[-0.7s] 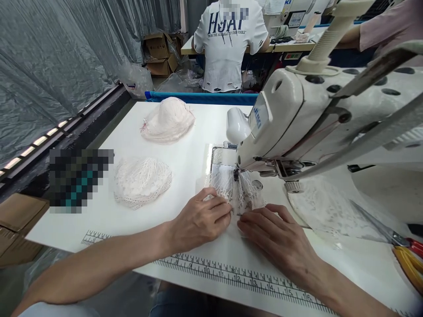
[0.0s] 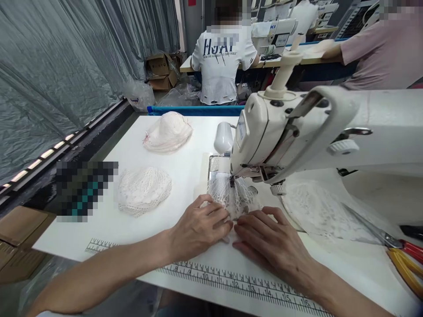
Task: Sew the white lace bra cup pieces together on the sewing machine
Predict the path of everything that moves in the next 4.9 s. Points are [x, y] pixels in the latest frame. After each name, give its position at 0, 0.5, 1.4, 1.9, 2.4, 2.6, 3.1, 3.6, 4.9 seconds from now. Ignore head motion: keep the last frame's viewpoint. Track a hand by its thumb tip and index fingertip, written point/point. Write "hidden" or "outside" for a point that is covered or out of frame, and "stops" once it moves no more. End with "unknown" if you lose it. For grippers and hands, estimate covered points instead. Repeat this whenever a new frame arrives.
white lace and mesh bra cup piece: [231, 199] [225, 179] [224, 175] [222, 170] [208, 221] [209, 252] [203, 314] outside outside
left hand: [227, 227]/[232, 223] [234, 206]/[236, 194] [234, 205]/[231, 201] [231, 201]/[229, 191] [239, 276]/[227, 259] [225, 222]/[222, 209] [216, 300]/[215, 261] outside outside
right hand: [239, 234]/[238, 233] [239, 212]/[239, 189] [242, 213]/[239, 201] [247, 204]/[242, 192] [239, 217]/[238, 197] [226, 231]/[228, 204] [230, 301]/[235, 296] outside outside

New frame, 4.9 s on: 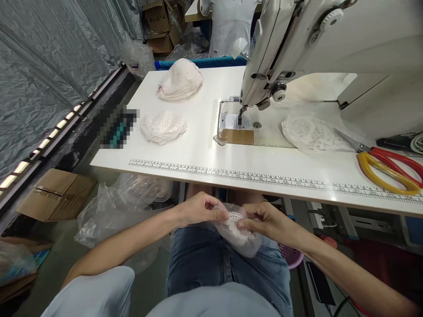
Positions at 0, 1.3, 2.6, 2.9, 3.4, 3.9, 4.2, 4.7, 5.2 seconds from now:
white lace and mesh bra cup piece: [237, 229] [246, 227] [233, 219] [235, 221] [234, 219] [230, 215] stops
left hand: [233, 218]/[231, 220] [247, 243]/[239, 220] [235, 222]/[234, 217] [235, 216]/[234, 219] [237, 224]/[237, 214] [225, 207]/[220, 199] [225, 208]/[217, 206] [226, 206]/[221, 210] [223, 206]/[218, 204]
right hand: [236, 225]/[242, 232] [246, 227]/[249, 232] [244, 222]/[248, 230] [246, 220]/[253, 235] [240, 221]/[247, 228] [238, 214]/[244, 225] [237, 215]/[243, 224] [235, 212]/[242, 222] [238, 217]/[244, 230]

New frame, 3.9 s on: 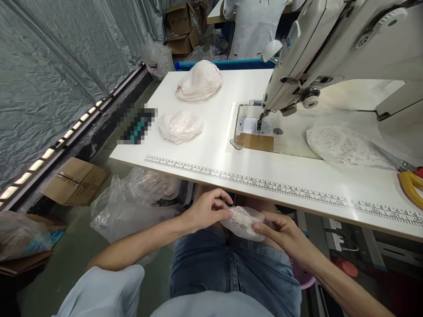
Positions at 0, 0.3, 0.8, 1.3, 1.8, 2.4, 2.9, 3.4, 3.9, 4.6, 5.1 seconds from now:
white lace and mesh bra cup piece: [243, 223] [242, 222] [240, 221] [241, 223] [242, 232] [239, 230] [241, 237] [238, 230] [241, 231] [240, 232] [243, 248]
left hand: [238, 214]/[233, 205] [239, 215]/[229, 211] [239, 212]/[233, 217] [237, 212]/[230, 209] [239, 222]/[233, 224] [236, 216]/[228, 218] [246, 233]/[240, 230] [247, 226]/[240, 228] [247, 225]/[240, 228] [247, 228]/[241, 225] [255, 239]/[251, 235]
right hand: [252, 223]/[256, 234] [250, 224]/[256, 234] [249, 220]/[254, 231] [253, 226]/[258, 240] [256, 225]/[260, 243] [248, 228]/[252, 241] [244, 230]/[248, 244] [248, 241]/[250, 244] [243, 226]/[252, 238] [259, 248]/[260, 251] [263, 228]/[255, 215]

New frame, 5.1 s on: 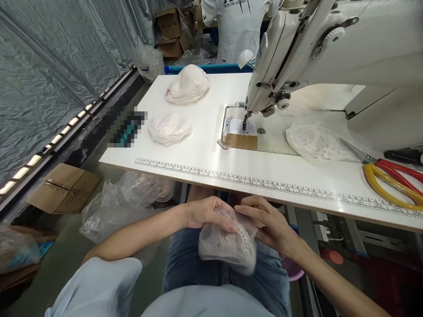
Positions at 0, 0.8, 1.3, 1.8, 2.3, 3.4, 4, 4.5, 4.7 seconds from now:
white lace and mesh bra cup piece: [229, 240] [220, 218] [227, 157] [229, 153] [232, 148] [231, 150] [231, 151] [238, 147] [238, 138]
left hand: [239, 231]/[237, 228] [238, 210]/[230, 210] [242, 135]/[244, 132] [237, 131]/[236, 133] [240, 127]/[238, 129] [232, 128]/[235, 129] [232, 123]/[235, 130] [244, 134]/[242, 133] [241, 132]/[247, 125]
right hand: [247, 221]/[238, 209] [249, 218]/[237, 221] [258, 148]/[246, 152] [256, 140]/[247, 147] [258, 137]/[247, 145] [258, 137]/[247, 147] [258, 137]/[245, 145] [256, 138]/[245, 142] [252, 136]/[247, 137]

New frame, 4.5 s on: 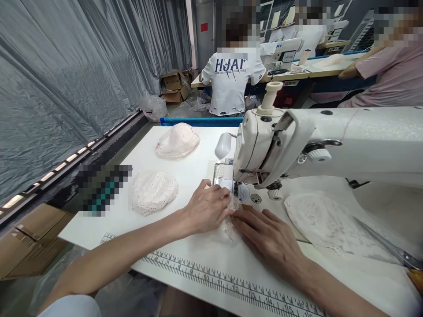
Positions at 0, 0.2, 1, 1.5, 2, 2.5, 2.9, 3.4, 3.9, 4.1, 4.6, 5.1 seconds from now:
white lace and mesh bra cup piece: [226, 227] [226, 212] [224, 191] [222, 185] [221, 184] [221, 183] [220, 181] [209, 272] [201, 283] outside outside outside
left hand: [232, 210]/[231, 204] [228, 203]/[235, 193] [229, 191]/[231, 194] [226, 213]/[229, 217] [232, 218]/[231, 212] [231, 213]/[230, 210] [230, 208]/[232, 197] [212, 247]/[219, 244] [214, 248]/[211, 243] outside/[210, 278] outside outside
right hand: [246, 221]/[234, 222] [241, 215]/[236, 212] [240, 212]/[238, 200] [244, 215]/[238, 210] [245, 215]/[239, 210] [247, 212]/[239, 208] [248, 212]/[241, 206] [225, 241]/[228, 214] [222, 261]/[225, 261] outside outside outside

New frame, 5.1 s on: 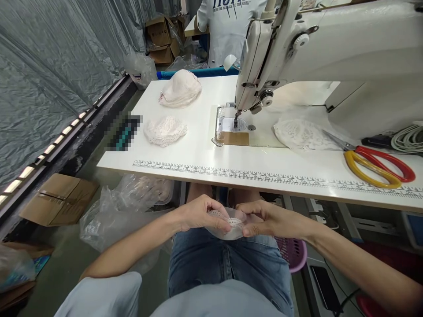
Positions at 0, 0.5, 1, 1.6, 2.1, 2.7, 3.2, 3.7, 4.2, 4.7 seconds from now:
white lace and mesh bra cup piece: [227, 224] [227, 220] [229, 217] [229, 215] [228, 214] [232, 215] [230, 211] stops
left hand: [234, 231]/[230, 226] [231, 221]/[228, 218] [234, 220]/[233, 210] [230, 213]/[227, 213] [231, 217]/[230, 213] [234, 210]/[230, 212] [235, 214]/[232, 213] [235, 213]/[234, 213] [234, 212]/[233, 211] [236, 210]/[233, 211]
right hand: [241, 232]/[243, 234] [241, 226]/[241, 232] [237, 223]/[237, 226] [235, 217]/[244, 222] [231, 213]/[239, 222] [240, 224]/[243, 228] [234, 209]/[245, 219] [234, 208]/[234, 210] [234, 206]/[236, 211] [233, 206]/[235, 207]

